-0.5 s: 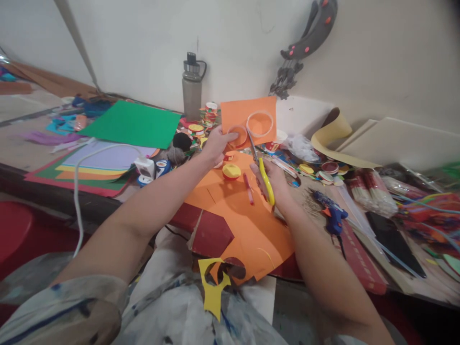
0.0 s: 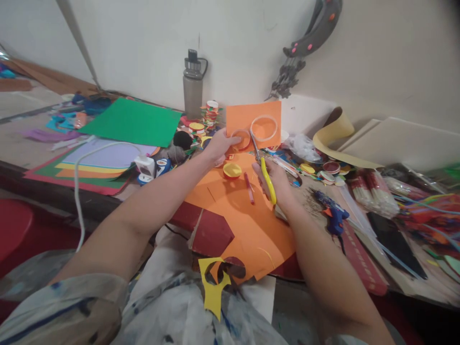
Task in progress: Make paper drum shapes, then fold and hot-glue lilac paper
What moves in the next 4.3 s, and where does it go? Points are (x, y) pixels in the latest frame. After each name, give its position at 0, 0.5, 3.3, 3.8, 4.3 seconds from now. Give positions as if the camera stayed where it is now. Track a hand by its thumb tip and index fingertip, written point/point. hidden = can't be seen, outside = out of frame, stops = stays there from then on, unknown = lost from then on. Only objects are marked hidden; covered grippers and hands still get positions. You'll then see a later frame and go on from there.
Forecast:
white paper cup ring with orange base: (263, 127) (263, 128) (251, 129) (246, 128) (244, 129)
small orange paper sheet with attached cup ring: (251, 127) (251, 125) (245, 110) stops

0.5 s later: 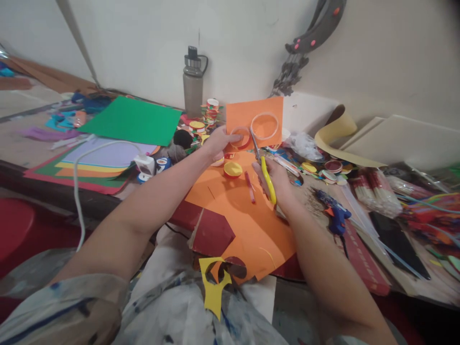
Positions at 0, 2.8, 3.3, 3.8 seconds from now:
white paper cup ring with orange base: (264, 127) (252, 127) (247, 127) (244, 127)
small orange paper sheet with attached cup ring: (252, 124) (245, 108) stops

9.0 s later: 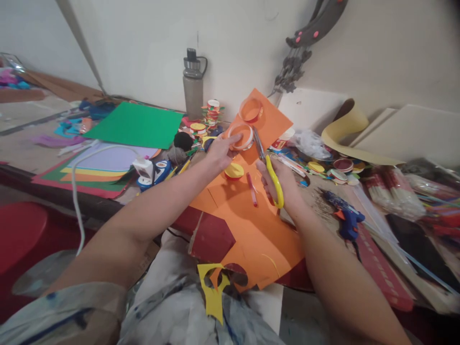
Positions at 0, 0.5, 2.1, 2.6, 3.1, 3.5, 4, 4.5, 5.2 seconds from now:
small orange paper sheet with attached cup ring: (264, 120) (265, 124) (263, 131) (262, 134) (246, 162) stops

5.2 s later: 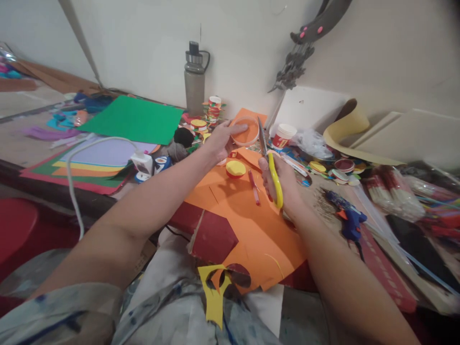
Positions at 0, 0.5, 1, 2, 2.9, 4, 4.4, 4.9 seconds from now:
left hand: (252, 127)/(247, 124) (258, 132)/(250, 128) (258, 132)/(250, 128) (260, 134)/(252, 131) (264, 133)/(254, 133) (260, 136)/(253, 133) (258, 138)/(251, 135) (255, 126)/(248, 129)

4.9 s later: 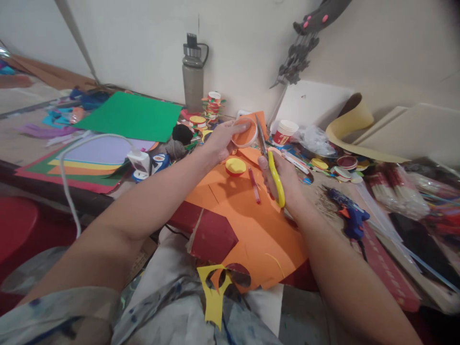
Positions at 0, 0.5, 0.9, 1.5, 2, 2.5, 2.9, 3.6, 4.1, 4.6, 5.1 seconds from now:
left hand: (255, 122)/(248, 125) (257, 127)/(248, 129) (255, 128)/(245, 129) (255, 122)/(248, 126) (262, 131)/(250, 131) (263, 129)/(250, 130) (259, 128)/(248, 128) (265, 130)/(253, 130) (260, 129)/(252, 127) (266, 131)/(254, 127) (261, 128)/(252, 125)

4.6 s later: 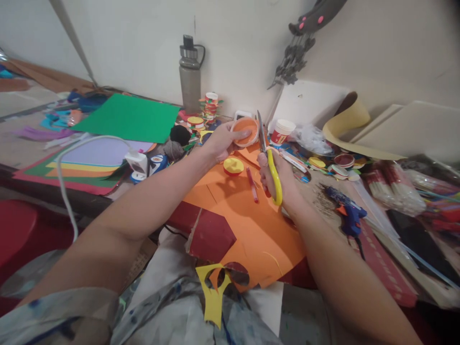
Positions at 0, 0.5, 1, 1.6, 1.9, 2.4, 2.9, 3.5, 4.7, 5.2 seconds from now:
left hand: (262, 131)/(251, 128) (258, 128)/(249, 125) (255, 128)/(245, 125) (252, 123)/(242, 123) (256, 125)/(244, 124) (258, 133)/(250, 128) (254, 131)/(246, 126) (258, 132)/(248, 128) (257, 131)/(250, 126) (252, 133)/(246, 126)

